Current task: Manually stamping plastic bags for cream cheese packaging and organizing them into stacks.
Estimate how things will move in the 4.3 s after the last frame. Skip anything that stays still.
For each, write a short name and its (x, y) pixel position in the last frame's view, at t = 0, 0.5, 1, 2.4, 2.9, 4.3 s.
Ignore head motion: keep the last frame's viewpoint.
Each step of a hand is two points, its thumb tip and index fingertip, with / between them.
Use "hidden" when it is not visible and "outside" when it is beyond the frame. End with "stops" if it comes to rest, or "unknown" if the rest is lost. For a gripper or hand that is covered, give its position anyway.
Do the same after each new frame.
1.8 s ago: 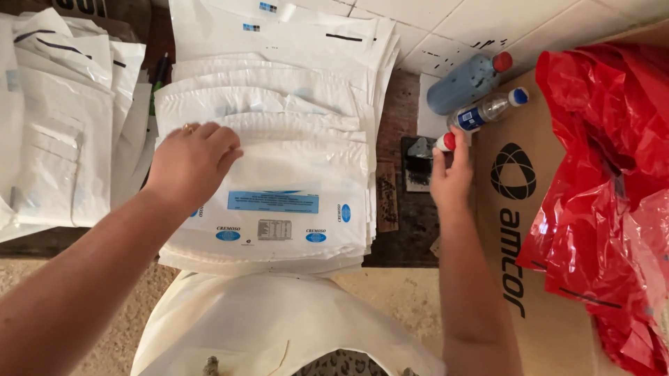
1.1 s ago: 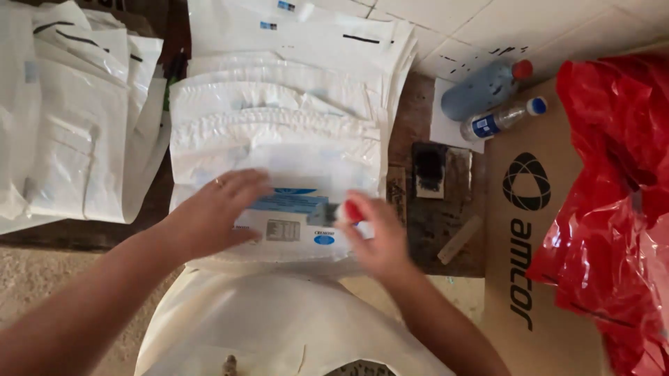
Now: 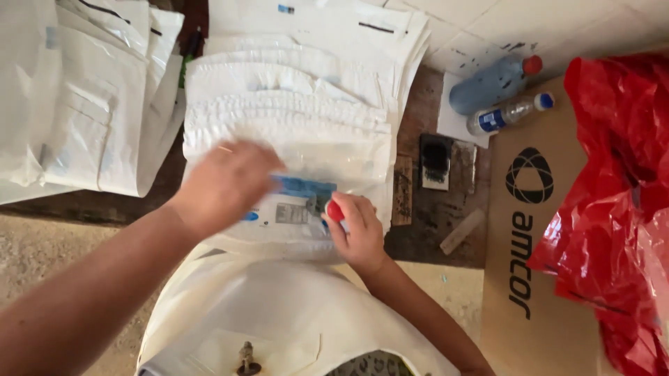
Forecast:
red-topped hand stamp: (325, 208) (410, 188) (330, 207) (456, 150) (346, 168) (462, 148)
white printed plastic bag: (289, 193) (289, 187) (291, 148) hidden hidden hidden
left hand: (280, 184)/(285, 170) (260, 230)/(258, 226) (300, 181)/(304, 164) (283, 151)/(286, 145) (257, 220)/(268, 196) (271, 227)/(260, 219)
right hand: (322, 216)/(333, 195) (423, 194)/(446, 168) (326, 214)/(338, 192) (464, 160)/(493, 139) (348, 176)/(363, 147) (469, 153)/(490, 132)

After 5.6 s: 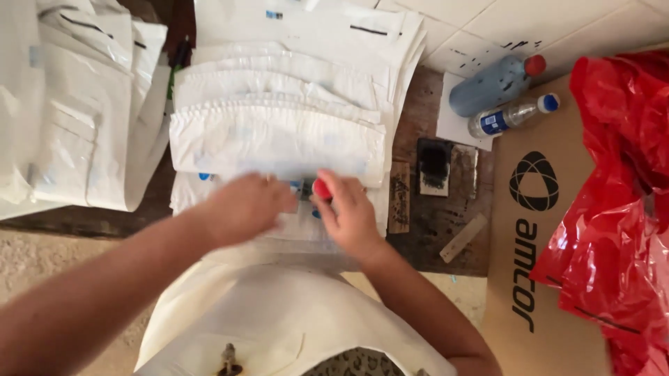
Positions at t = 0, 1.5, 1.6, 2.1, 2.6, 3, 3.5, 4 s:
red-topped hand stamp: (314, 189) (335, 203) (321, 197) (426, 165) (487, 165) (453, 150) (440, 154) (347, 172)
white printed plastic bag: hidden (281, 159) (283, 152) (280, 127) hidden hidden hidden hidden
white printed plastic bag: hidden (280, 201) (280, 201) (282, 165) (282, 147) hidden hidden hidden
white printed plastic bag: hidden hidden hidden hidden (280, 190) (282, 161) (281, 142) (281, 143)
left hand: (282, 224)/(291, 203) (259, 152)/(256, 155) (257, 144)/(253, 149) (258, 150)/(259, 148) (274, 201)/(260, 208) (267, 153)/(261, 153) (279, 180)/(280, 124) (262, 202)/(262, 196)
right hand: (312, 198)/(319, 172) (339, 212)/(352, 186) (318, 207)/(329, 182) (437, 171)/(462, 149) (493, 172)/(526, 156) (460, 155)/(479, 132) (447, 159)/(479, 136) (354, 178)/(371, 147)

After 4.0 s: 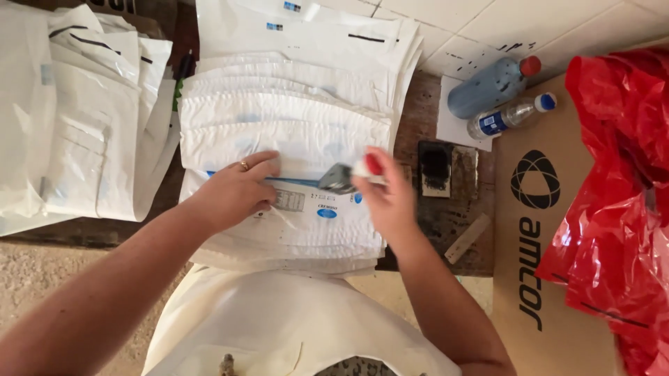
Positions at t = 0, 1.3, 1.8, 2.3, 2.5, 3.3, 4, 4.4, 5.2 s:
red-topped hand stamp: (350, 174) (354, 184) (466, 151) (456, 151) (461, 146) (397, 197) (343, 166) (466, 147) (468, 142)
white printed plastic bag: hidden (284, 197) (289, 170) (291, 149) (290, 153) (286, 151) hidden hidden hidden
white printed plastic bag: hidden hidden (289, 205) (289, 205) (289, 205) (285, 199) (285, 149) hidden hidden
white printed plastic bag: hidden hidden hidden hidden hidden hidden (290, 196) (289, 190) (295, 149)
left hand: (267, 207)/(267, 201) (261, 232)/(276, 202) (280, 173)/(277, 171) (282, 147)/(275, 143) (291, 195)/(292, 169) (268, 208)/(265, 205) (272, 224)/(287, 200) (275, 198)/(273, 192) (277, 147)/(275, 144)
right hand: (357, 180)/(373, 149) (361, 189)/(377, 161) (474, 155)/(495, 131) (459, 156)/(476, 134) (465, 151)/(485, 130) (410, 206)/(434, 172) (348, 164)/(358, 134) (475, 154)/(497, 131) (475, 149)/(500, 126)

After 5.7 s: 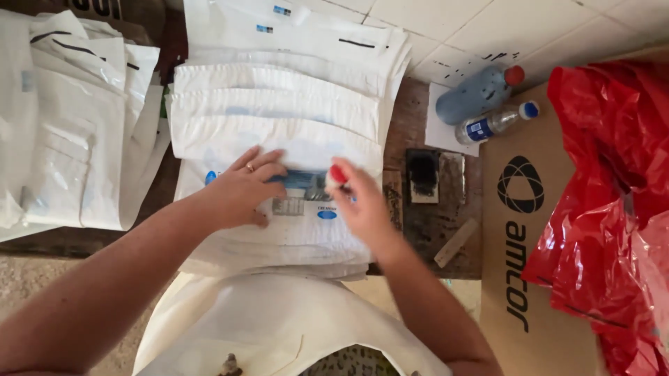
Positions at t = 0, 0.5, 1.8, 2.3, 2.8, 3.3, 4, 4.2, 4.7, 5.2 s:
red-topped hand stamp: (327, 182) (399, 197) (454, 159) (440, 154) (339, 199) (389, 181) (324, 179) (379, 165) (445, 158) (445, 151)
white printed plastic bag: hidden hidden (280, 195) (284, 151) (277, 142) (277, 142) hidden hidden hidden hidden
white printed plastic bag: hidden hidden hidden (282, 197) (282, 197) (279, 195) (277, 164) (280, 153) hidden hidden
white printed plastic bag: hidden hidden hidden hidden hidden hidden hidden (281, 199) (284, 180) (286, 145)
left hand: (266, 225)/(280, 197) (268, 223)/(272, 211) (267, 211)/(266, 207) (276, 166)/(272, 136) (253, 232)/(277, 205) (266, 219)/(262, 217) (285, 222)/(293, 208) (265, 229)/(274, 209) (277, 192)/(276, 191) (286, 171)/(282, 135)
right hand: (329, 190)/(337, 159) (416, 204)/(436, 175) (461, 166)/(481, 143) (445, 160)/(460, 140) (341, 207)/(349, 181) (402, 190)/(422, 160) (324, 187)/(334, 157) (390, 173)/(408, 143) (451, 165)/(466, 145) (448, 160)/(464, 136)

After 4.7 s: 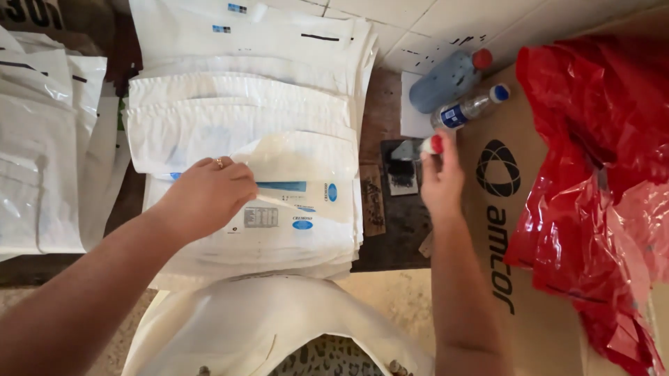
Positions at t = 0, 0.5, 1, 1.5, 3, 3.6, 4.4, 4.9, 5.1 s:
red-topped hand stamp: (418, 148) (418, 142) (297, 205) (325, 211) (424, 143) (338, 201) (328, 233) (322, 196) (366, 189)
white printed plastic bag: (257, 183) (253, 148) (243, 149) (243, 149) hidden hidden hidden hidden hidden
white printed plastic bag: hidden hidden hidden hidden (255, 180) (246, 144) hidden hidden hidden
white printed plastic bag: hidden hidden hidden hidden (252, 213) (252, 213) (247, 180) (251, 168) (251, 168)
white printed plastic bag: hidden hidden hidden hidden hidden hidden (252, 226) (261, 218) (259, 214)
left hand: (249, 196)/(249, 196) (254, 175)/(247, 138) (229, 243)/(240, 213) (240, 196)/(234, 193) (231, 196)/(238, 198) (210, 128)/(230, 117) (230, 178)/(233, 177) (230, 256)/(237, 233) (232, 245)/(233, 234)
right hand: (425, 155)/(438, 134) (422, 150)/(435, 125) (296, 215)/(302, 189) (338, 219)/(351, 186) (431, 146)/(447, 124) (350, 210)/(360, 176) (341, 243)/(351, 212) (335, 200)/(345, 168) (381, 191)/(397, 161)

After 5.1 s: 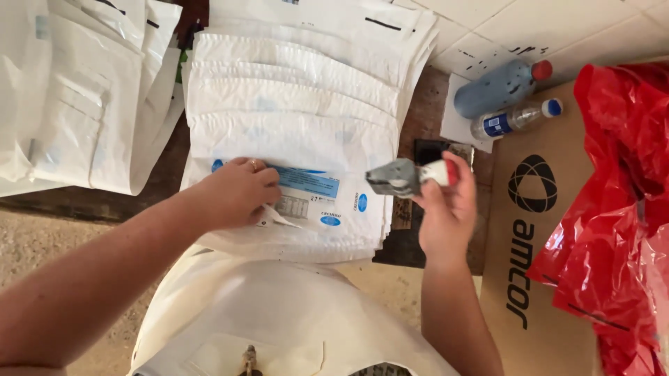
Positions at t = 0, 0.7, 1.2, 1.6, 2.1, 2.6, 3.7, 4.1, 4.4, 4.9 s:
red-topped hand stamp: (412, 176) (451, 152) (470, 144) (329, 212) (436, 188) (455, 151) (445, 207) (462, 230) (464, 238) (422, 242)
white printed plastic bag: (293, 188) (295, 132) (297, 118) (297, 118) (297, 118) hidden hidden hidden hidden hidden
white printed plastic bag: hidden (294, 190) (294, 190) (294, 190) (293, 192) (303, 127) (296, 117) stops
left hand: (263, 213)/(266, 202) (279, 120)/(274, 110) (286, 207)/(302, 158) (254, 238)/(283, 185) (267, 216)/(268, 210) (314, 162)/(329, 146) (247, 246)/(268, 224) (220, 230)/(237, 214) (224, 233)/(210, 223) (234, 223)/(217, 205)
right hand: (428, 182)/(449, 154) (455, 157)/(473, 136) (480, 150)/(506, 130) (323, 222)/(334, 201) (449, 195)/(475, 173) (462, 159)/(480, 139) (463, 217)/(488, 193) (480, 242)/(502, 220) (484, 251)/(507, 226) (438, 254)/(458, 228)

